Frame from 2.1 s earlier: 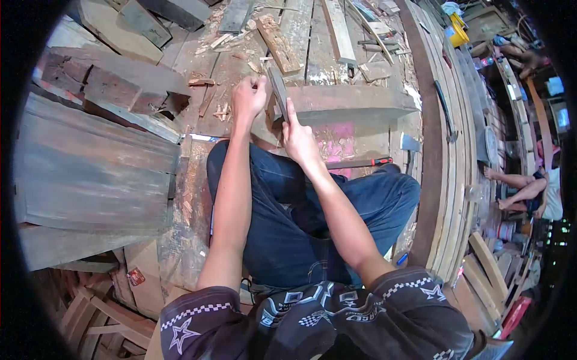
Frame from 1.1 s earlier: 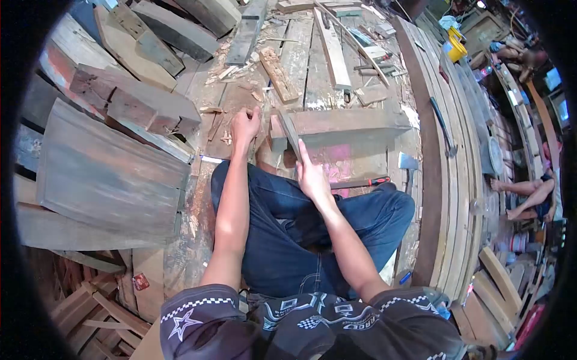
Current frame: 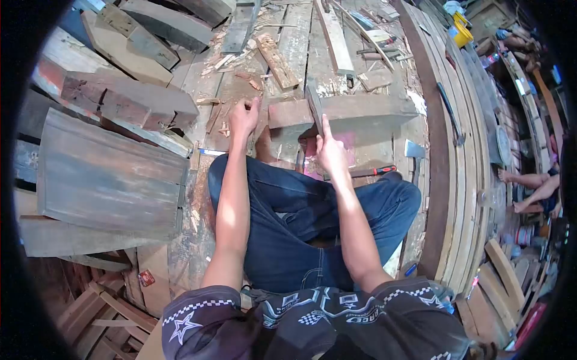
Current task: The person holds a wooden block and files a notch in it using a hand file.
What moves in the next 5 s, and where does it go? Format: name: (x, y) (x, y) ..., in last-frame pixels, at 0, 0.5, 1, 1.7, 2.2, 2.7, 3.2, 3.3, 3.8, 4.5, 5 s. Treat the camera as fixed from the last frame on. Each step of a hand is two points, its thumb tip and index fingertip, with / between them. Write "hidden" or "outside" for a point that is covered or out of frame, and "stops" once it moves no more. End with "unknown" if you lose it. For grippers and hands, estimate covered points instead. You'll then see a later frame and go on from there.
plain gray metal file: (316, 112) (309, 125) (324, 130) (333, 132) (380, 155) (407, 169) stops
flat file with red and black handle: (357, 174) (357, 174) (357, 174) (357, 174) (357, 174) (357, 174) (357, 174) (360, 173) (356, 174) (369, 159) (338, 140)
left hand: (256, 98)/(251, 108) (258, 94)/(251, 104) (256, 94)/(251, 104) (261, 98)/(255, 105) (269, 101)/(263, 110) (268, 102)/(261, 111) (269, 101)/(262, 108) (268, 101)/(261, 109) (265, 101)/(258, 107) (262, 100)/(256, 107) (256, 97)/(252, 103)
right hand: (319, 138)/(328, 115) (315, 160)/(320, 132) (331, 163)/(336, 137) (340, 165)/(347, 141) (406, 219)/(410, 217) (410, 189)/(415, 186) (396, 170)/(395, 163) (395, 168)/(393, 160) (383, 172)/(381, 165) (394, 169)/(396, 166) (351, 174)/(348, 180)

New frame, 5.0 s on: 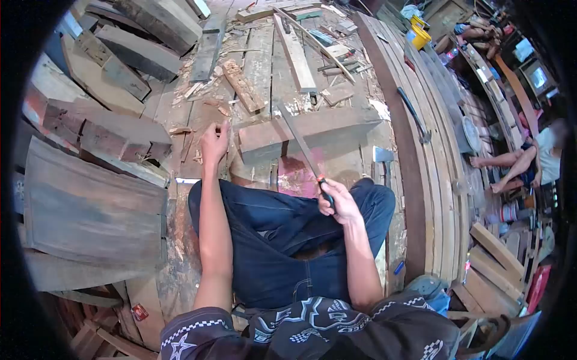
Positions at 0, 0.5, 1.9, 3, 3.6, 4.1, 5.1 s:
curved wooden block: (310, 130) (310, 130) (307, 131) (316, 138) stops
flat file with red and black handle: (307, 155) (271, 160) (257, 153) (267, 155) (263, 160) (267, 169) (262, 160)
left hand: (226, 122)/(223, 129) (264, 132)/(268, 135) (243, 158)/(238, 133) (255, 167)/(255, 145) (260, 177)/(252, 157) stops
right hand: (323, 184)/(321, 190) (281, 193)/(284, 197) (270, 189)/(270, 161) (277, 189)/(275, 164) (274, 192)/(273, 169) (277, 202)/(276, 177) (269, 195)/(269, 169)

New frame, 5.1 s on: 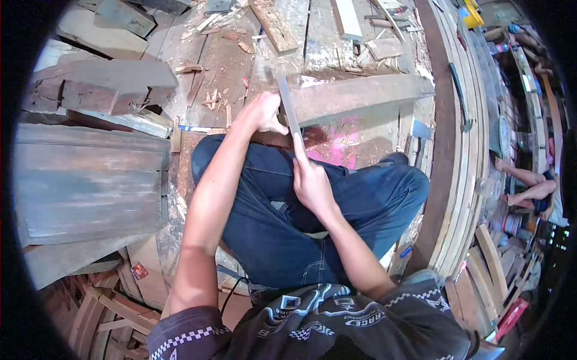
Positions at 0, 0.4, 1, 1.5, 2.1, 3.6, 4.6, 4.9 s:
flat file with red and black handle: (293, 121) (291, 123) (293, 117) (296, 128) (289, 109) (298, 121) (298, 118) (292, 108)
left hand: (281, 133)/(280, 110) (288, 131)/(284, 110) (284, 132)/(283, 106) (285, 131)/(290, 115) (282, 133)/(286, 117) (285, 123)/(291, 108) (290, 131)/(282, 102) (296, 135)/(286, 99)
right hand: (296, 164)/(301, 133) (295, 168)/(301, 137) (297, 160)/(302, 130) (302, 171)/(305, 142) (294, 147)/(298, 117) (304, 162)/(308, 133) (303, 159)/(310, 128) (300, 151)/(305, 121)

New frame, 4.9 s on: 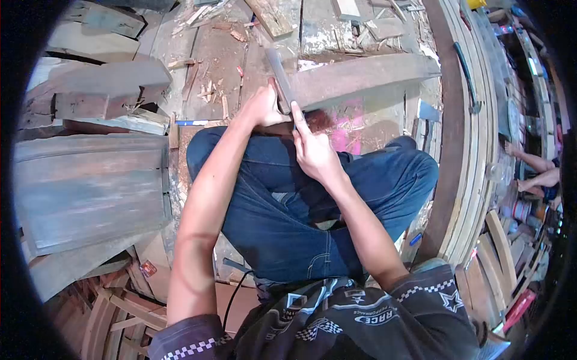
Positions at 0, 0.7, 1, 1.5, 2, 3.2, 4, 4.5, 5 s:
flat file with red and black handle: (286, 94) (286, 95) (293, 109) (297, 116) (300, 121) (299, 120) (302, 124) (304, 106) (306, 99)
left hand: (293, 122)/(282, 85) (292, 121)/(286, 88) (291, 119)/(284, 79) (288, 117)/(278, 89) (287, 117)/(280, 86) (290, 121)/(280, 87) (288, 120)/(273, 86) (286, 121)/(269, 80) (286, 121)/(264, 79)
right hand: (298, 139)/(301, 107) (301, 141)/(300, 108) (306, 153)/(306, 120) (301, 148)/(311, 145) (304, 149)/(317, 153) (303, 150)/(316, 155) (307, 156)/(320, 160) (308, 139)/(321, 143) (310, 134)/(323, 138)

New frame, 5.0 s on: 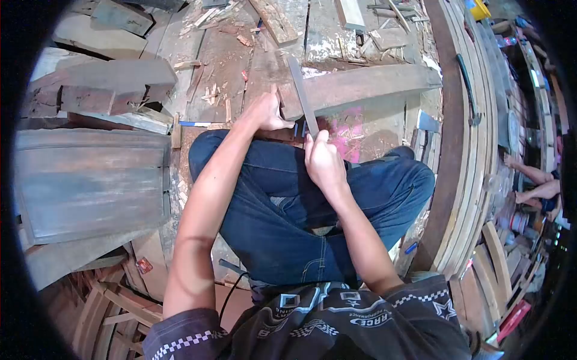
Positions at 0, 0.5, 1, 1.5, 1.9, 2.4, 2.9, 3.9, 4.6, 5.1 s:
flat file with red and black handle: (307, 107) (311, 120) (317, 130) (312, 124) (311, 120) (311, 124) (307, 126) (303, 127) (312, 146) (312, 152)
right hand: (310, 141)/(322, 146) (314, 152)/(326, 157) (321, 162)/(332, 167) (317, 157)/(329, 162) (316, 151)/(328, 156) (316, 154)/(328, 159) (311, 157)/(321, 162) (308, 158)/(320, 163) (324, 191)/(324, 183) (321, 189)/(325, 187)

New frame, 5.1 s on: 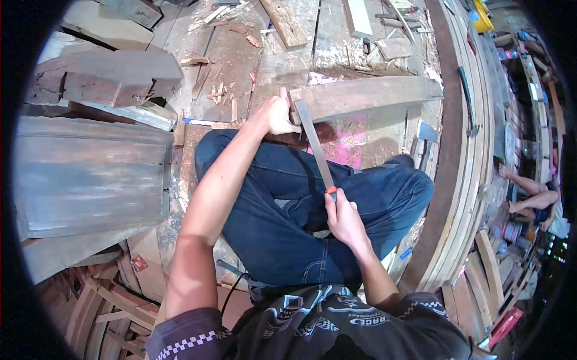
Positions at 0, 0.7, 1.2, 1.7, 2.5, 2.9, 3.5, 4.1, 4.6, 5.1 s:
flat file with red and black handle: (319, 157) (331, 141) (305, 118) (305, 120) (302, 114) (303, 114) (312, 145) (303, 120) (307, 129) (311, 141)
left hand: (297, 129)/(281, 97) (297, 129)/(276, 90) (298, 128)/(281, 92) (300, 128)/(296, 101) (299, 129)/(293, 102) (302, 130)/(297, 96) (299, 127)/(293, 96) (301, 135)/(296, 110) (295, 132)/(293, 107) (299, 127)/(295, 100)
right hand: (327, 194)/(330, 192) (349, 175)/(339, 175) (310, 156)/(319, 155) (312, 162)/(320, 159) (307, 154)/(317, 154) (309, 155)/(319, 154) (316, 185)/(326, 182) (309, 159)/(319, 157) (312, 171)/(321, 166) (315, 180)/(325, 179)

